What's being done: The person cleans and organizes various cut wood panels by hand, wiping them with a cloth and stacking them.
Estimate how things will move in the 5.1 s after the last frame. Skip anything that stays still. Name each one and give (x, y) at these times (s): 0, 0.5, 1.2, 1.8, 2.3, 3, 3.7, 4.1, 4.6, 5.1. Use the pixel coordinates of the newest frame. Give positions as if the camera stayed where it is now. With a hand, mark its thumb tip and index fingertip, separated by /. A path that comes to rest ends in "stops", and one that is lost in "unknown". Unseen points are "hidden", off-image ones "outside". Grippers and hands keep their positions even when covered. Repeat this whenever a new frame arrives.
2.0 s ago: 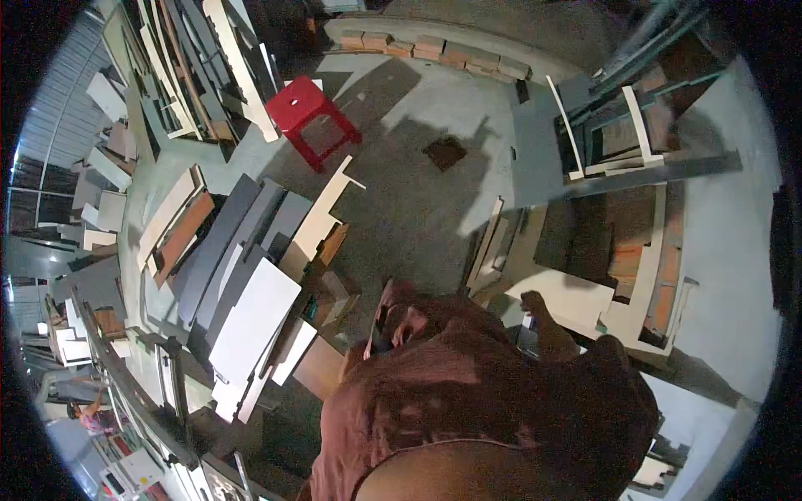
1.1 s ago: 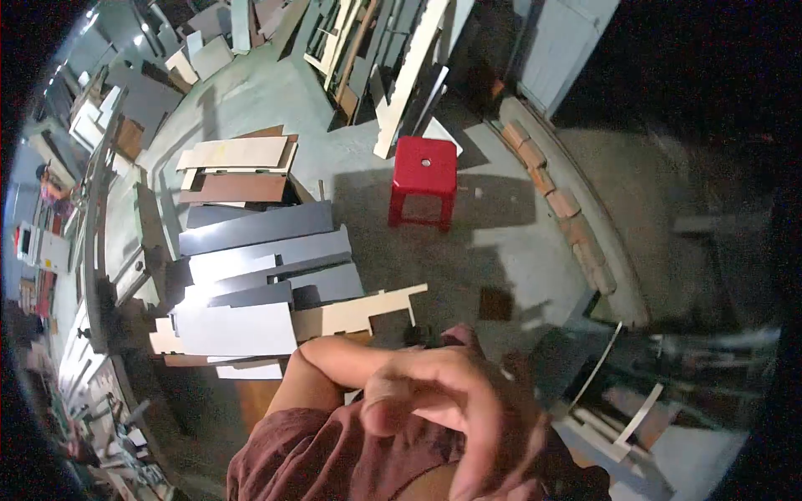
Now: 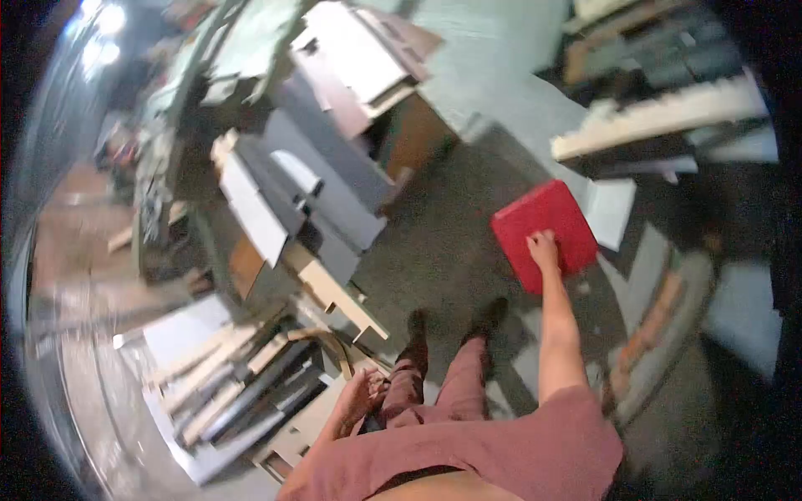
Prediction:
red plastic stool: (544, 235) (548, 246) (559, 315) (548, 290) hidden hidden hidden hidden (547, 295) (547, 295)
left hand: (358, 368)/(375, 370) (370, 395)/(373, 400) (370, 384)/(370, 386) (390, 327)/(389, 327) (368, 155)/(350, 151) (381, 66)/(349, 62) (393, 34)/(351, 46) (380, 27)/(343, 48) (372, 28)/(335, 50) (371, 19)/(341, 36)
right hand: (529, 239)/(535, 237) (527, 259)/(538, 256) (545, 331)/(549, 336) (547, 283)/(545, 285) (556, 164)/(557, 171) (514, 105)/(517, 106) (563, 17)/(566, 23) outside outside outside

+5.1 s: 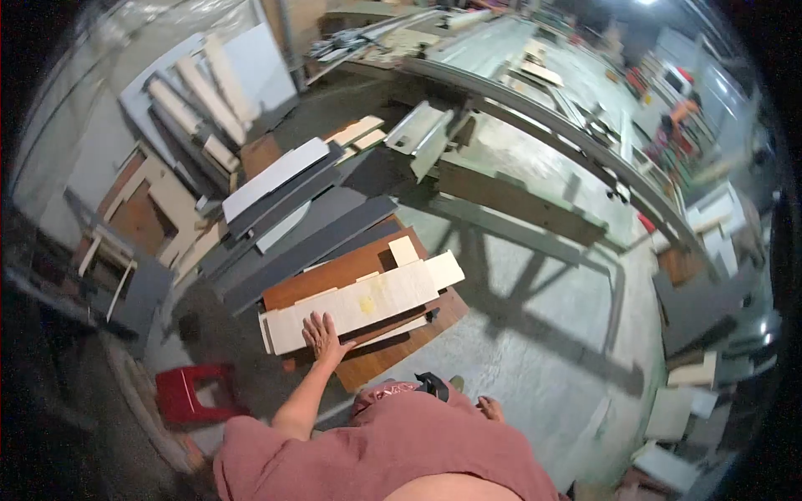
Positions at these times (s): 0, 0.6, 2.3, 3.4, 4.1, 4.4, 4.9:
left hand: (353, 344)/(325, 314) (418, 379)/(385, 365) (379, 267)/(369, 268) (380, 262)/(361, 267) (440, 384)/(420, 377) (413, 421)/(402, 417) (482, 381)/(472, 376)
right hand: (479, 398)/(479, 398) (512, 373)/(510, 375) (496, 321)/(497, 323) (508, 311)/(502, 311) (475, 318)/(468, 316) (465, 346)/(458, 344) (488, 346)/(481, 343)

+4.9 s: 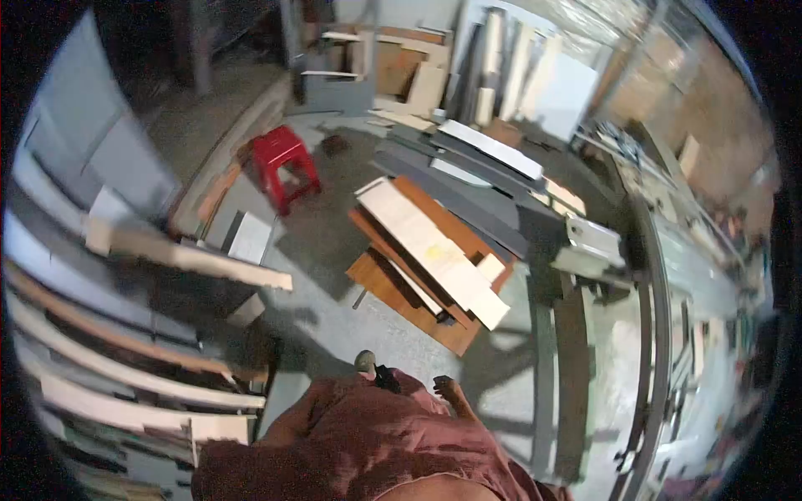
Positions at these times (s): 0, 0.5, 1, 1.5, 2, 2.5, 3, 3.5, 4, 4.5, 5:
thin flat metal blade: (360, 298) (360, 298) (360, 298) (360, 298) (360, 298) (362, 300) (302, 321) (294, 326) (336, 265) (485, 287) (486, 279)
left hand: (395, 394)/(396, 384) (362, 388)/(363, 379) (318, 409)/(319, 412) (314, 404)/(307, 406) (341, 389)/(327, 385) (337, 381)/(326, 381) (288, 356)/(285, 352) (240, 312)/(244, 318) (308, 236)/(315, 241) (369, 185)/(363, 182) (378, 193)/(366, 197)
right hand: (432, 387)/(432, 381) (444, 436)/(444, 436) (434, 400)/(430, 402) (340, 332)/(342, 333) (361, 309)/(368, 311) (360, 322)/(362, 321) (351, 332)/(354, 332) (328, 331)/(326, 326) (351, 309)/(357, 304) (470, 304)/(478, 304) (476, 297)/(481, 302)

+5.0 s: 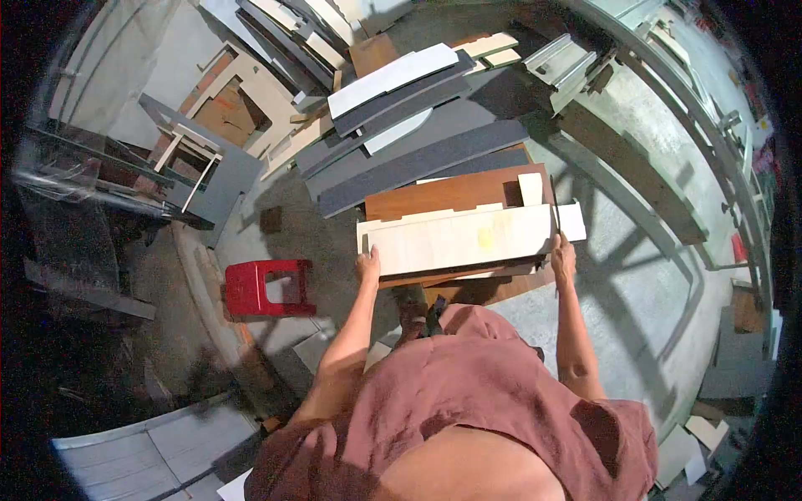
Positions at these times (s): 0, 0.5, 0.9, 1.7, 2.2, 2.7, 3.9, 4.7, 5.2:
thin flat metal blade: (556, 219) (545, 228) (512, 202) (513, 228) (423, 267) (285, 268) (210, 149) (265, 59) (298, 25)
light wood panel with yellow stain: (460, 239) (431, 254) (389, 239) (407, 253) (328, 281) (271, 288) (181, 158) (231, 59) (305, 20)
left hand: (375, 245)/(369, 256) (331, 256)/(337, 257) (313, 257)/(304, 256) (350, 293)/(322, 294) (276, 320)/(283, 312) (194, 325)/(206, 317) (133, 134)/(140, 127) (206, 58)/(209, 55) (276, 8)/(281, 8)
right hand: (558, 236)/(561, 231) (544, 249)/(542, 246) (522, 237)/(520, 225) (532, 260)/(527, 242) (449, 266)/(447, 266) (326, 252)/(320, 253) (228, 137)/(226, 141) (285, 71)/(283, 76) (303, 55)/(315, 56)

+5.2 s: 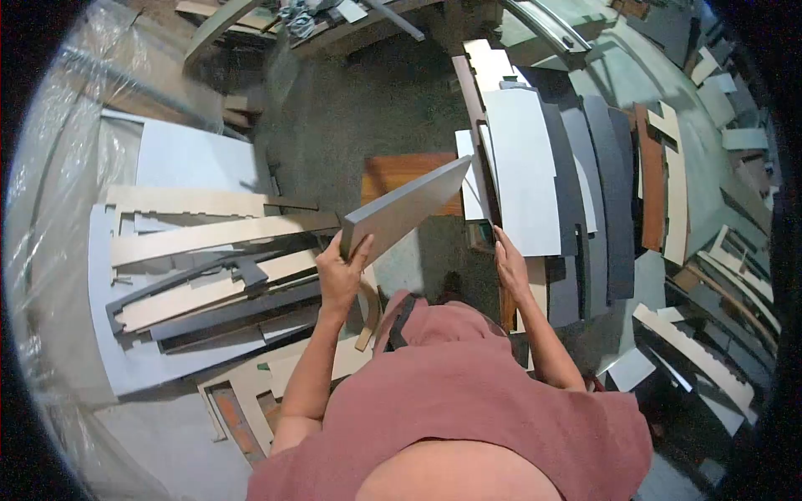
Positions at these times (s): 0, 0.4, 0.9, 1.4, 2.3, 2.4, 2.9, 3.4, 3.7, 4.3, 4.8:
thin flat metal blade: (493, 207) (410, 197) (496, 175) (507, 218) (510, 274) (510, 277) (508, 312) (554, 301) (588, 269) (606, 213) (568, 178)
light wood panel with yellow stain: (403, 208) (433, 181) (417, 175) (387, 143) (425, 179) (426, 180) (452, 228) stops
white notched panel: (523, 169) (523, 169) (523, 169) (523, 169) (523, 169) (523, 169) (523, 169) (528, 168) (520, 152) (526, 169) (548, 185)
left hand: (369, 239)/(357, 233) (387, 206)/(378, 193) (371, 215)/(362, 204) (361, 195)/(359, 175) (434, 266)/(444, 245) (433, 269)/(442, 244) (501, 227)/(492, 231) (519, 240)/(516, 246) (495, 208)/(491, 208) (528, 135)/(516, 129) (556, 171)/(551, 158)
right hand: (497, 243)/(499, 227) (463, 256)/(455, 224) (505, 210)/(505, 201) (516, 253)/(518, 242) (512, 299)/(517, 287) (511, 303)/(517, 292) (500, 319)/(516, 311) (544, 329)/(554, 323) (584, 298)/(587, 289) (606, 256)/(605, 236) (593, 263)/(595, 232)

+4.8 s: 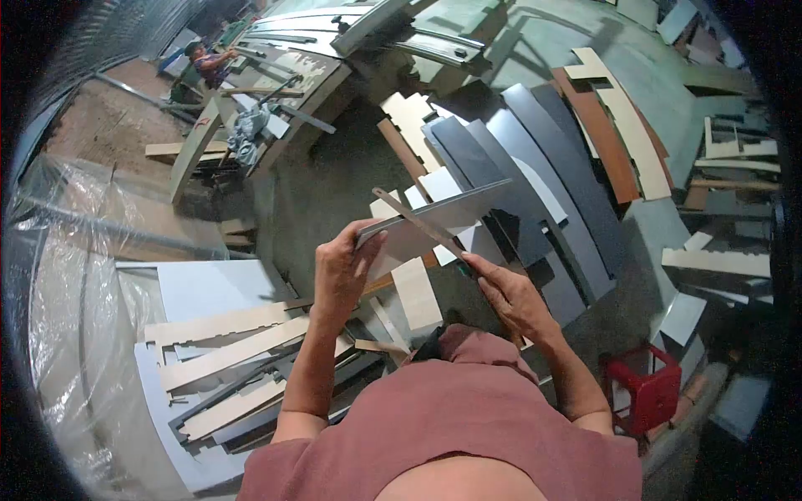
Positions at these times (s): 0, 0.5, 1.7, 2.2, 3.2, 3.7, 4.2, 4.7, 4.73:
thin flat metal blade: (420, 223) (535, 205) (499, 215) (495, 240) (539, 222) (516, 188) (491, 226) (497, 265) (495, 265)
white notched panel: (429, 229) (429, 235) (395, 259) (388, 265) (466, 225) (432, 189) (351, 211) (297, 256) (293, 259)
left hand: (383, 235)/(379, 225) (375, 250)/(370, 242) (319, 294)/(320, 289) (314, 292)/(318, 289) (414, 225)/(420, 207) (373, 197)/(378, 191) (254, 251)/(255, 228) (191, 305)/(193, 281) (190, 306)/(192, 285)
right hand: (484, 281)/(472, 253) (544, 226)/(543, 216) (511, 226)/(507, 220) (504, 259)/(500, 256) (542, 280)/(544, 258) (538, 269)/(533, 238) (514, 274)/(505, 250) (508, 291)/(504, 282) (510, 292)/(506, 283)

